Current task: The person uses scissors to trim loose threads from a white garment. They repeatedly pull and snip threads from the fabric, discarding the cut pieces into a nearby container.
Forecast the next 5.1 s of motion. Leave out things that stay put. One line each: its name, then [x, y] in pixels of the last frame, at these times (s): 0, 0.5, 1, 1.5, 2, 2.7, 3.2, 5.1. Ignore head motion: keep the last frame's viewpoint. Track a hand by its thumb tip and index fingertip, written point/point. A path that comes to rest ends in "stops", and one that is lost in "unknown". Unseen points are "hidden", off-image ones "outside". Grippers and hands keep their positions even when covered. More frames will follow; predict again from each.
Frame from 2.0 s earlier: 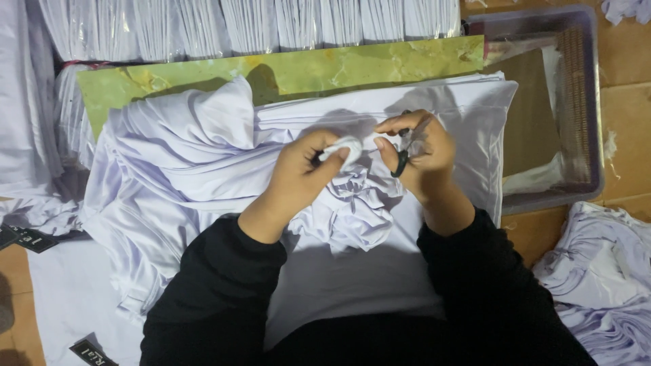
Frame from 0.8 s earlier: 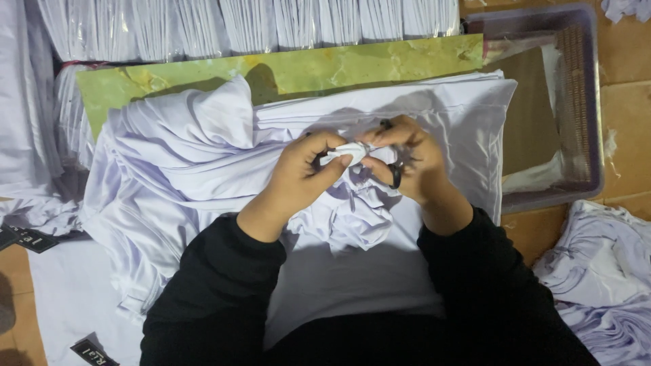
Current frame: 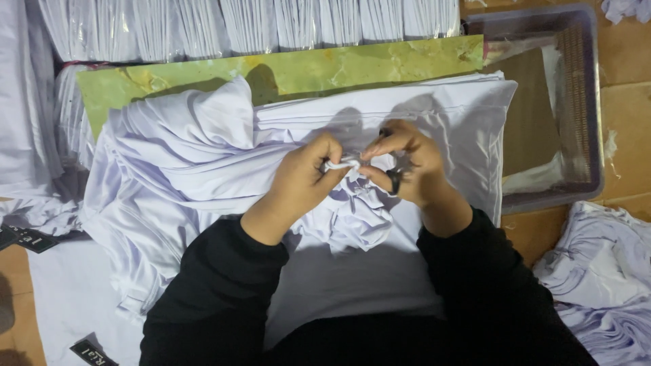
black-handled scissors: [391, 163] [392, 162] [380, 149] [368, 153] [392, 143] [471, 94] [485, 96] [406, 141]
crumpled white garment: [346, 203] [346, 203] [346, 200] [346, 200] [346, 200] [356, 196] [357, 194] [352, 210]
left hand: [345, 167]/[334, 162] [344, 164]/[321, 176] [328, 140]/[297, 162] [332, 146]/[306, 167] [332, 147]/[309, 167] [318, 147]/[346, 135] [339, 166]/[334, 172] [331, 183]/[316, 193]
right hand: [354, 171]/[369, 154] [357, 167]/[363, 159] [366, 155]/[374, 134] [367, 152]/[367, 141] [371, 140]/[379, 126] [492, 90]/[475, 68] [481, 98]/[483, 77] [436, 168]/[402, 141]

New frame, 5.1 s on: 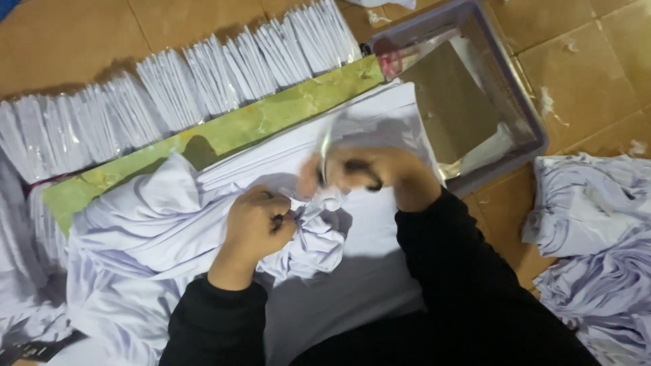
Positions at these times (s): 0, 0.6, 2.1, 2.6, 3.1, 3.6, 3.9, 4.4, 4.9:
black-handled scissors: [331, 163] [394, 106] [323, 172] [348, 134] [329, 170] [350, 138] [343, 146] [328, 185] [333, 175]
crumpled white garment: [307, 236] [303, 230] [292, 232] [296, 230] [290, 232] stops
left hand: [282, 218]/[268, 230] [281, 212]/[266, 226] [277, 195]/[284, 190] [273, 191]/[284, 200] [275, 188]/[284, 204] [276, 193]/[284, 204] [278, 195]/[286, 203] [283, 198]/[282, 213] [285, 200]/[276, 220]
right hand: [363, 178]/[328, 163] [415, 106]/[378, 100] [295, 189]/[297, 169] [315, 145]/[327, 129] [291, 186]/[295, 167] [308, 158]/[317, 132] [309, 166]/[319, 151] [295, 197]/[296, 175] [301, 165]/[309, 146]

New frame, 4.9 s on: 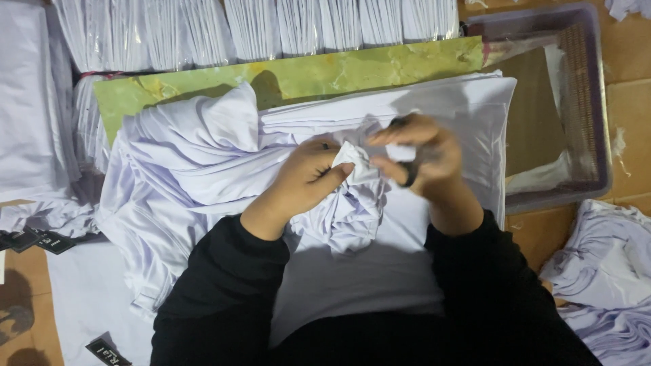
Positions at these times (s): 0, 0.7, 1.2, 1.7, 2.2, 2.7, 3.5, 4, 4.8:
black-handled scissors: [409, 155] [392, 148] [370, 149] [381, 132] [389, 151] [378, 176] [395, 151] [396, 146] [412, 142]
left hand: [350, 165]/[332, 183] [330, 146]/[332, 163] [333, 141]/[325, 164] [335, 143]/[324, 167] [355, 171]/[335, 174] [336, 149]/[317, 164] [349, 163]/[345, 159] [347, 159]/[354, 163] [332, 147]/[332, 140]
right hand: [377, 134]/[393, 116] [372, 146]/[388, 123] [369, 149]/[377, 139] [370, 142]/[384, 126] [362, 151]/[373, 141] [356, 171]/[362, 168] [356, 163]/[366, 145] [355, 164]/[371, 143] [384, 149]/[397, 124]

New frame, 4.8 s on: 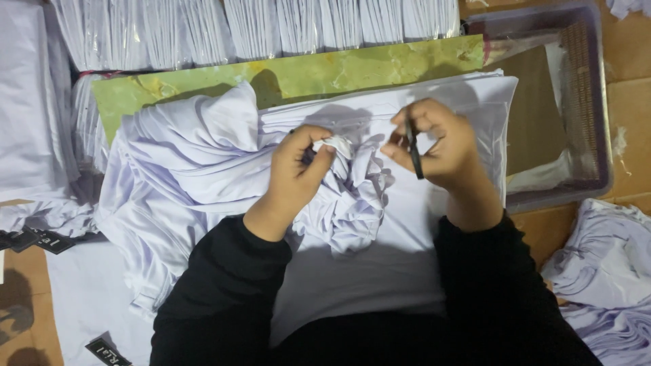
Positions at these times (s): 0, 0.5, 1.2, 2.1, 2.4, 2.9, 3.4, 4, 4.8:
black-handled scissors: [412, 140] [368, 153] [381, 137] [403, 138] [371, 142] [361, 144] [384, 154] [376, 149] [388, 143]
left hand: [332, 145]/[333, 139] [327, 142]/[328, 139] [323, 143]/[325, 138] [344, 149]/[345, 150] [317, 128]/[321, 138] [324, 136]/[325, 146] [341, 147]/[340, 152] [307, 123]/[316, 132] [314, 132]/[319, 137]
right hand: [384, 147]/[397, 122] [367, 167]/[373, 148] [371, 153]/[381, 135] [371, 138]/[386, 126] [362, 148]/[369, 131] [373, 144]/[367, 134] [351, 157]/[368, 139] [361, 154]/[371, 142] [361, 143]/[376, 129]

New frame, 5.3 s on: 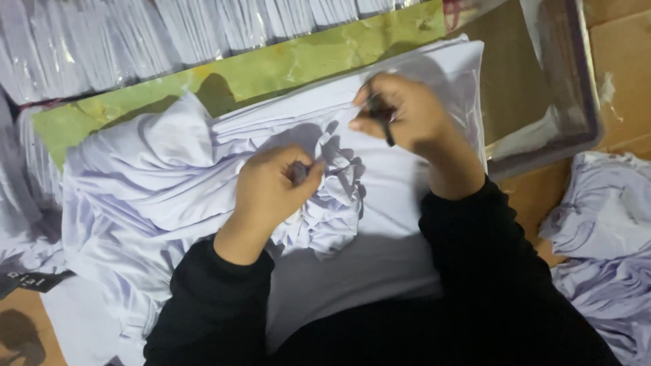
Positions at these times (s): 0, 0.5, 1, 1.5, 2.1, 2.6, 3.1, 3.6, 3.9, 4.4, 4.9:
black-handled scissors: [377, 109] [355, 141] [356, 140] [366, 129] [362, 123] [351, 147] [335, 136] [333, 138] [333, 140] [333, 141] [355, 127]
crumpled white garment: [323, 203] [323, 210] [320, 205] [317, 208] [314, 206] [316, 208] [308, 205] stops
left hand: [321, 167]/[305, 172] [325, 180]/[331, 143] [317, 165]/[313, 156] [311, 180]/[307, 184] [320, 163]/[313, 168] [321, 167]/[314, 173] [286, 142]/[287, 153] [293, 146]/[292, 156] [290, 145]/[289, 152] [302, 148]/[296, 154] [313, 150]/[312, 151]
right hand: [353, 118]/[363, 106] [351, 170]/[348, 144] [340, 161]/[341, 141] [342, 158]/[345, 134] [329, 144]/[335, 123] [318, 149]/[326, 136] [330, 142]/[336, 130] [335, 138]/[339, 131] [332, 145]/[342, 136] [338, 141]/[341, 135] [325, 149]/[326, 117]

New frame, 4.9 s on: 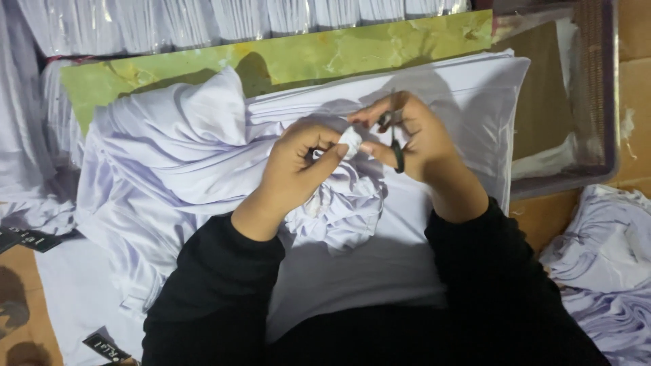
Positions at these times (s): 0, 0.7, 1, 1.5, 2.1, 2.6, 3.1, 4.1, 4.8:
black-handled scissors: [394, 127] [386, 133] [407, 119] [420, 119] [394, 151] [396, 146] [394, 149] [374, 139] [372, 141]
left hand: [350, 144]/[349, 145] [366, 170]/[343, 163] [344, 157]/[340, 159] [333, 152]/[333, 162] [356, 168]/[351, 132] [354, 160]/[349, 159] [354, 162]/[349, 157] [330, 137]/[328, 141] [335, 141]/[331, 146]
right hand: [359, 144]/[366, 113] [357, 163]/[366, 138] [368, 151]/[377, 120] [374, 140]/[387, 121] [365, 148]/[371, 143] [378, 135]/[381, 138] [366, 137]/[374, 134] [370, 141]/[380, 129] [370, 138]/[380, 130]

